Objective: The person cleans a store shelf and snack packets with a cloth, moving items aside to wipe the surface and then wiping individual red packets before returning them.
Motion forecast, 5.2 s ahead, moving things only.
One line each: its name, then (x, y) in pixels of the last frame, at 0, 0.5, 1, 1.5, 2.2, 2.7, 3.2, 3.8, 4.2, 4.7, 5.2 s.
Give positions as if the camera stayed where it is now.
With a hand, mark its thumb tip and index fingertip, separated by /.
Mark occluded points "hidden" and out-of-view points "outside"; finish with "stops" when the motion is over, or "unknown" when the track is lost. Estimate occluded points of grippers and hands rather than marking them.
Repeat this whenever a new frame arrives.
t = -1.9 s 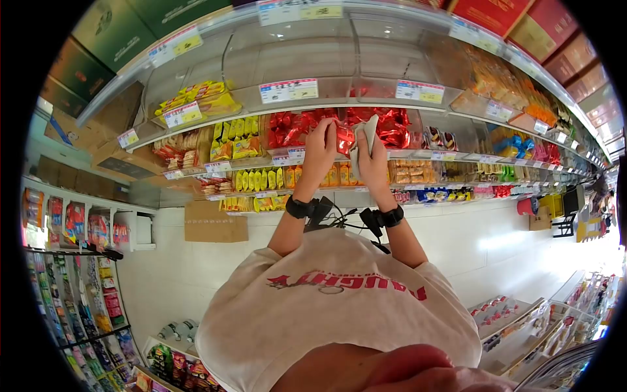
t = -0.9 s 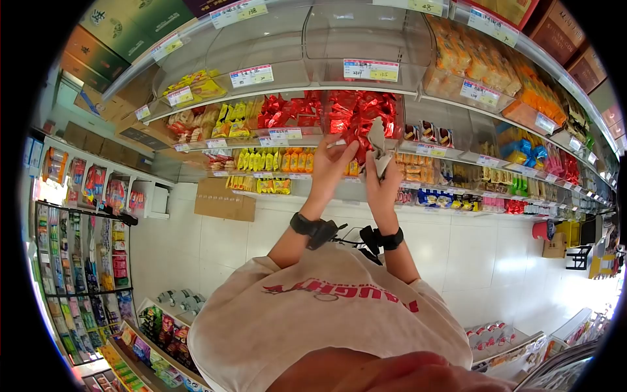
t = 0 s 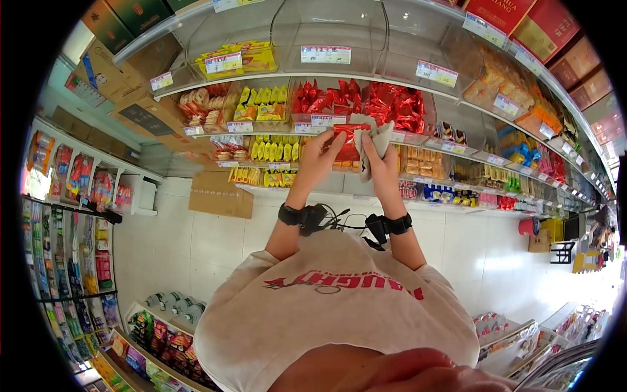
grey cleaning cloth: (375, 142) (340, 152) (353, 164) (422, 189) (452, 222) (476, 186) (432, 173) (395, 136) (328, 142) (374, 146) (427, 127)
red foil snack packet: (349, 141) (314, 153) (318, 150) (396, 168) (453, 187) (447, 186) (415, 171) (365, 151) (330, 161) (345, 140) (400, 127)
left hand: (343, 137)/(344, 141) (305, 146)/(307, 149) (308, 143)/(309, 151) (393, 167)/(392, 152) (453, 195)/(450, 177) (445, 196)/(442, 173) (417, 186)/(414, 161) (359, 156)/(357, 146) (328, 158)/(331, 153) (334, 138)/(334, 130) (393, 123)/(391, 121)
right hand: (366, 138)/(362, 141) (327, 147)/(326, 151) (342, 159)/(342, 157) (413, 182)/(408, 175) (451, 209)/(444, 208) (484, 191)/(471, 179) (434, 170)/(430, 161) (384, 147)/(389, 136) (325, 155)/(327, 134) (365, 152)/(368, 145) (418, 122)/(418, 120)

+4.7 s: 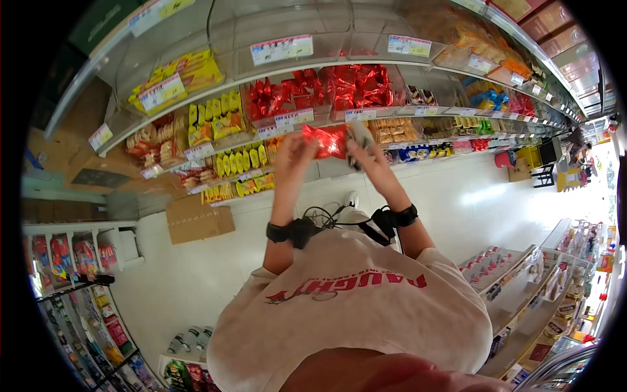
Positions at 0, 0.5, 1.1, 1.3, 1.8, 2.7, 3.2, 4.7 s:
grey cleaning cloth: (359, 139) (405, 103) (391, 81) (381, 83) (383, 81) (310, 88) (320, 89) (417, 126)
red foil snack packet: (327, 141) (377, 109) hidden hidden hidden hidden hidden hidden
red foil snack packet: hidden hidden hidden hidden hidden (280, 95) (296, 97) (408, 107)
left hand: (314, 143)/(311, 133) (369, 106)/(366, 103) (382, 70)/(377, 63) (372, 69)/(369, 68) (359, 86)/(358, 85) (269, 89)/(263, 82) (294, 96)/(287, 90) (413, 107)/(402, 95)
right hand: (352, 148)/(351, 138) (397, 101)/(394, 97) (399, 88)/(405, 68) (384, 88)/(384, 69) (380, 80)/(383, 66) (307, 78)/(304, 74) (311, 87)/(309, 94) (416, 117)/(410, 110)

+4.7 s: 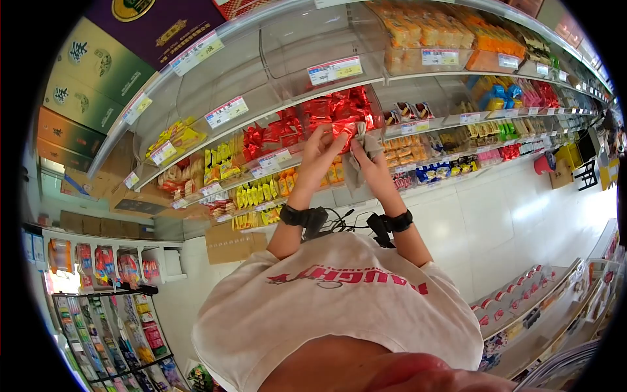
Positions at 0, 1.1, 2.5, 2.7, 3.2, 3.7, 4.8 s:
grey cleaning cloth: (361, 152) (383, 164) (277, 201) (307, 190) (373, 212) (410, 213) (333, 166)
red foil snack packet: (344, 134) (353, 161) (268, 195) (287, 197) (361, 190) (390, 201) (304, 184)
left hand: (343, 134)/(340, 123) (349, 173)/(343, 150) (258, 189)/(262, 186) (278, 190)/(283, 186) (361, 188)/(367, 183) (388, 192)/(384, 182) (296, 186)/(294, 171)
right hand: (355, 143)/(352, 135) (379, 145)/(376, 143) (268, 191)/(270, 190) (295, 184)/(296, 190) (380, 211)/(377, 186) (398, 211)/(394, 201) (319, 163)/(320, 164)

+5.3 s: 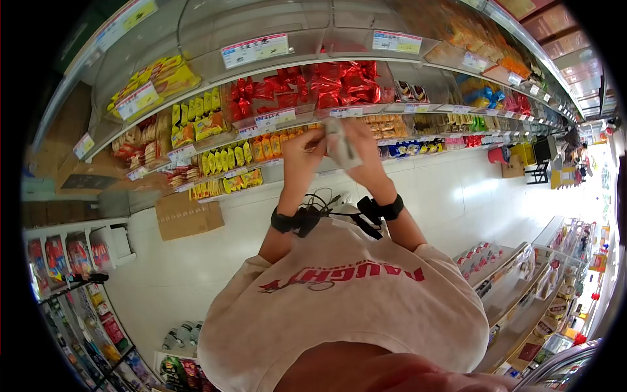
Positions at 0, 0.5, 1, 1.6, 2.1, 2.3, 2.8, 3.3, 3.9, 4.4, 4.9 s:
grey cleaning cloth: (340, 144) (380, 114) (391, 86) (358, 88) (322, 94) (288, 92) (290, 92) (303, 104) (364, 106) (422, 118) (420, 125)
red foil snack packet: (322, 143) (369, 120) (364, 77) hidden hidden hidden hidden hidden hidden hidden hidden
red foil snack packet: hidden hidden hidden hidden hidden hidden (272, 101) (273, 98) (338, 94) (402, 105) (411, 111)
left hand: (328, 137)/(327, 131) (365, 106)/(364, 101) (368, 77)/(368, 71) (356, 81)/(356, 79) (289, 86)/(287, 83) (282, 110)/(278, 100) (277, 110)/(269, 99) (278, 97)/(271, 88) (343, 95)/(330, 77) (402, 109)/(394, 90) (413, 108)/(406, 102)
right hand: (335, 142)/(335, 118) (375, 114)/(377, 108) (393, 93)/(398, 72) (364, 96)/(365, 80) (323, 101)/(317, 84) (293, 100)/(289, 85) (292, 97)/(289, 88) (296, 96)/(296, 96) (355, 99)/(352, 95) (417, 109)/(413, 102) (428, 109)/(414, 101)

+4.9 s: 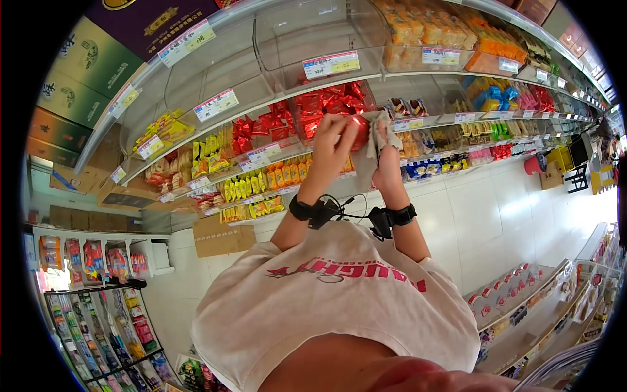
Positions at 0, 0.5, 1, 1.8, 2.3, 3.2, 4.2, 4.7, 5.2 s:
grey cleaning cloth: (377, 142) (378, 147) (388, 149) (399, 166) (362, 167) (295, 192) (391, 203) (396, 198) (382, 216)
red foil snack packet: (357, 130) (351, 129) (373, 126) (377, 166) (335, 173) (265, 184) (363, 187) (366, 187) (355, 189)
left hand: (355, 127)/(351, 122) (347, 121)/(342, 116) (371, 135)/(362, 119) (382, 160)/(379, 158) (340, 163)/(339, 159) (254, 176)/(262, 174) (355, 191)/(349, 180) (363, 198)/(352, 184) (349, 200)/(343, 179)
right hand: (382, 123)/(369, 118) (374, 131)/(366, 131) (380, 143)/(384, 123) (398, 157)/(393, 148) (354, 158)/(353, 147) (286, 186)/(285, 185) (376, 200)/(376, 200) (401, 187)/(391, 182) (361, 211)/(360, 204)

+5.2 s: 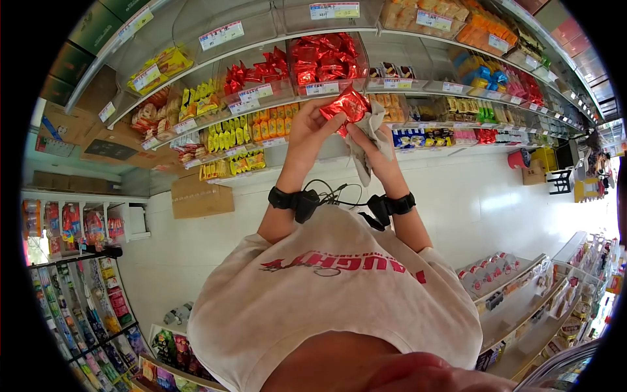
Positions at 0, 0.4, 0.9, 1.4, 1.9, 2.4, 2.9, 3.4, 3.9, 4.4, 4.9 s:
grey cleaning cloth: (371, 137) (356, 119) (299, 112) (309, 109) (359, 61) (344, 58) (332, 59) (325, 66) (318, 82) (270, 84) (242, 85)
red foil snack packet: (346, 109) (321, 113) (266, 123) (282, 111) hidden hidden hidden hidden hidden hidden hidden
left hand: (340, 118)/(335, 101) (318, 118)/(315, 100) (268, 122)/(267, 110) (288, 112)/(284, 101) (295, 42)/(294, 42) (296, 64)/(314, 67) (271, 69)/(291, 73) (219, 103)/(239, 107) (174, 136)/(191, 139) (219, 90)/(226, 76) (232, 88)/(233, 84)
right hand: (351, 129)/(350, 125) (341, 108)/(344, 109) (295, 108)/(296, 110) (302, 108)/(303, 106) (349, 62)/(349, 62) (344, 44)/(344, 42) (329, 44)/(332, 44) (318, 54)/(322, 57) (310, 70)/(315, 71) (267, 85)/(269, 82) (233, 74)/(239, 77)

